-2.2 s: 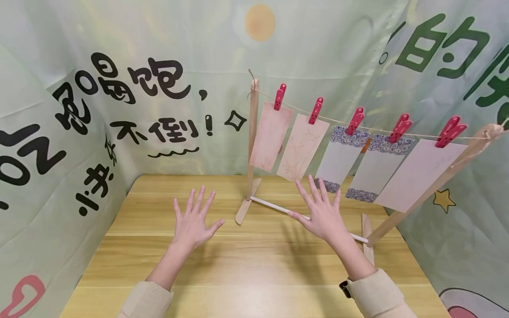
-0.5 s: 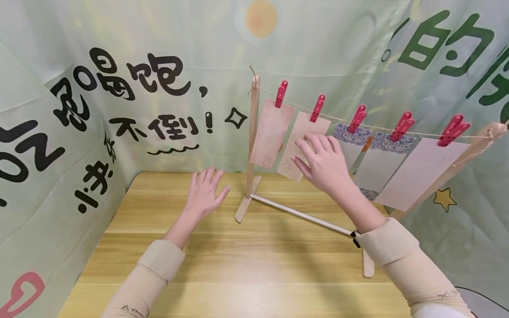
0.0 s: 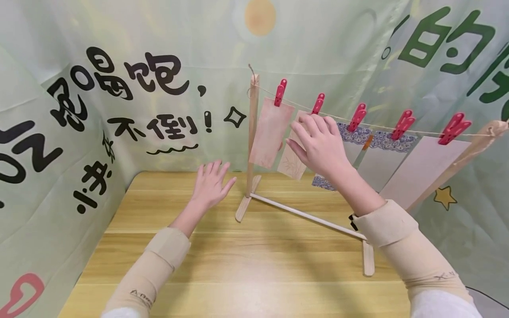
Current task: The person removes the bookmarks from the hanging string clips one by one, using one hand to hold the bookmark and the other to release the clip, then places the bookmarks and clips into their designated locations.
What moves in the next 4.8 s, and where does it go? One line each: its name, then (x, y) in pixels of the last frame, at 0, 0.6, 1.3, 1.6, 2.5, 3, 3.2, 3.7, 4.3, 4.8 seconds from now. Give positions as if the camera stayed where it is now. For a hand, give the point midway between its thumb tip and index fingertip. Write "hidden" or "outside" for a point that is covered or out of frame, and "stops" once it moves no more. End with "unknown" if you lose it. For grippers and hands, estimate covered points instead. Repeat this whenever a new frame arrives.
left hand: (236, 171) (247, 160) (251, 152) (253, 151) (256, 150) (254, 152) stops
right hand: (295, 131) (292, 104) (288, 83) (285, 81) (287, 85) (287, 83) (287, 83) (288, 84) (286, 86) (289, 80)

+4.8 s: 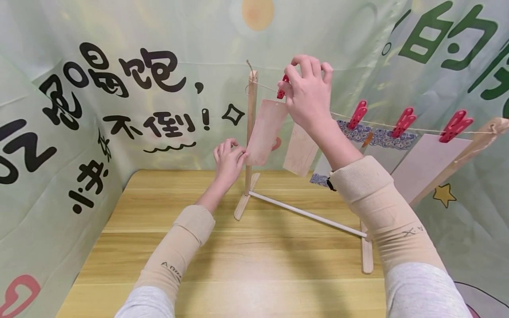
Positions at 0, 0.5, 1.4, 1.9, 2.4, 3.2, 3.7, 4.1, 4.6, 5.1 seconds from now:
pink paper bookmark: (266, 133) (264, 136) (254, 146) (242, 153) (232, 164) (213, 183) (197, 193) (186, 200) (171, 210) (157, 220)
red plastic clothespin: (282, 87) (283, 85) (286, 104) (281, 130) (276, 150) (275, 180) (273, 195) (272, 205) (271, 215) (267, 225)
left hand: (252, 153) (249, 155) (240, 165) (230, 173) (220, 185) (201, 204) (185, 213) (175, 220) (158, 231) (142, 238)
right hand: (288, 77) (292, 74) (288, 102) (283, 130) (277, 150) (276, 182) (274, 197) (272, 206) (271, 216) (267, 224)

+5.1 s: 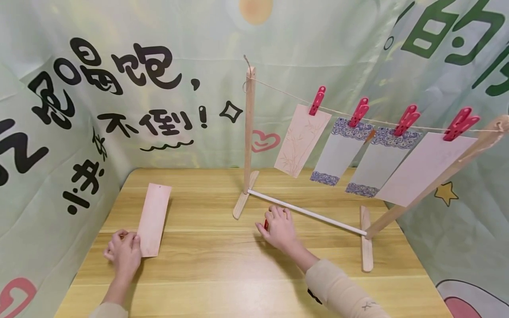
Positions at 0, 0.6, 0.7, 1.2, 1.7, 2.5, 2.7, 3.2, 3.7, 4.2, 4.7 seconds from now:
pink paper bookmark: (154, 220) (146, 229) (145, 231) (142, 234) stops
red plastic clothespin: (266, 224) (264, 231) (263, 232) hidden hidden hidden hidden hidden hidden (260, 241) (261, 240)
left hand: (139, 238) (129, 245) (127, 246) (124, 248) (124, 251) (126, 254) (127, 254) (128, 254) (127, 253) (129, 249) (148, 234)

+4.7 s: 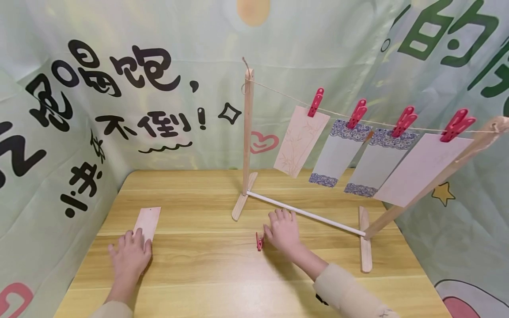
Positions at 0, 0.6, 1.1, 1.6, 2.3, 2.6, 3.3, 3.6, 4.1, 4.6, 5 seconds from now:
left hand: (147, 236) (173, 221) (195, 207) (217, 194) (246, 179) (255, 174) (273, 162) (278, 158) stops
right hand: (272, 221) (281, 202) (291, 183) (302, 163) (317, 128) (328, 110) (323, 90) (321, 90) (322, 93) stops

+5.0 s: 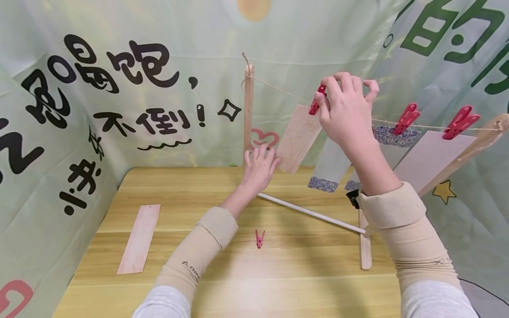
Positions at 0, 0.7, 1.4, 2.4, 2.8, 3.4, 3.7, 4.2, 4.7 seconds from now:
pale pink bookmark with bamboo pattern: (299, 139) (296, 139) (295, 140) (290, 139) (286, 140) (272, 145) (265, 148) (252, 156) (236, 162)
red plastic clothespin: (317, 100) (317, 101) (317, 101) (326, 92) (328, 94) (324, 110) (321, 119) (309, 141) (299, 160)
left hand: (282, 157) (279, 158) (278, 158) (272, 159) (268, 161) (256, 166) (252, 169) (240, 177) (227, 184)
right hand: (325, 90) (325, 91) (327, 90) (338, 78) (337, 84) (330, 104) (327, 115) (313, 138) (303, 159)

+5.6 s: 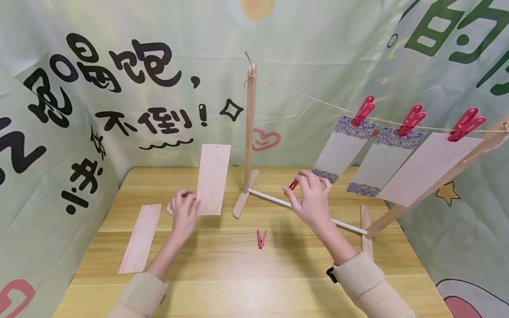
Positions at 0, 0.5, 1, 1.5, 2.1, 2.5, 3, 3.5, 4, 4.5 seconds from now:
pale pink bookmark with bamboo pattern: (212, 179) (200, 189) (185, 200) (172, 211) (157, 224) (152, 228) (149, 233) (148, 235) stops
red plastic clothespin: (293, 185) (289, 196) (284, 207) (282, 215) (280, 224) (279, 228) (280, 233) hidden hidden hidden
left hand: (203, 201) (188, 210) (174, 220) (161, 232) (145, 243) (139, 246) (134, 249) stops
right hand: (295, 187) (289, 197) (284, 209) (282, 216) (280, 223) (279, 227) (279, 231) stops

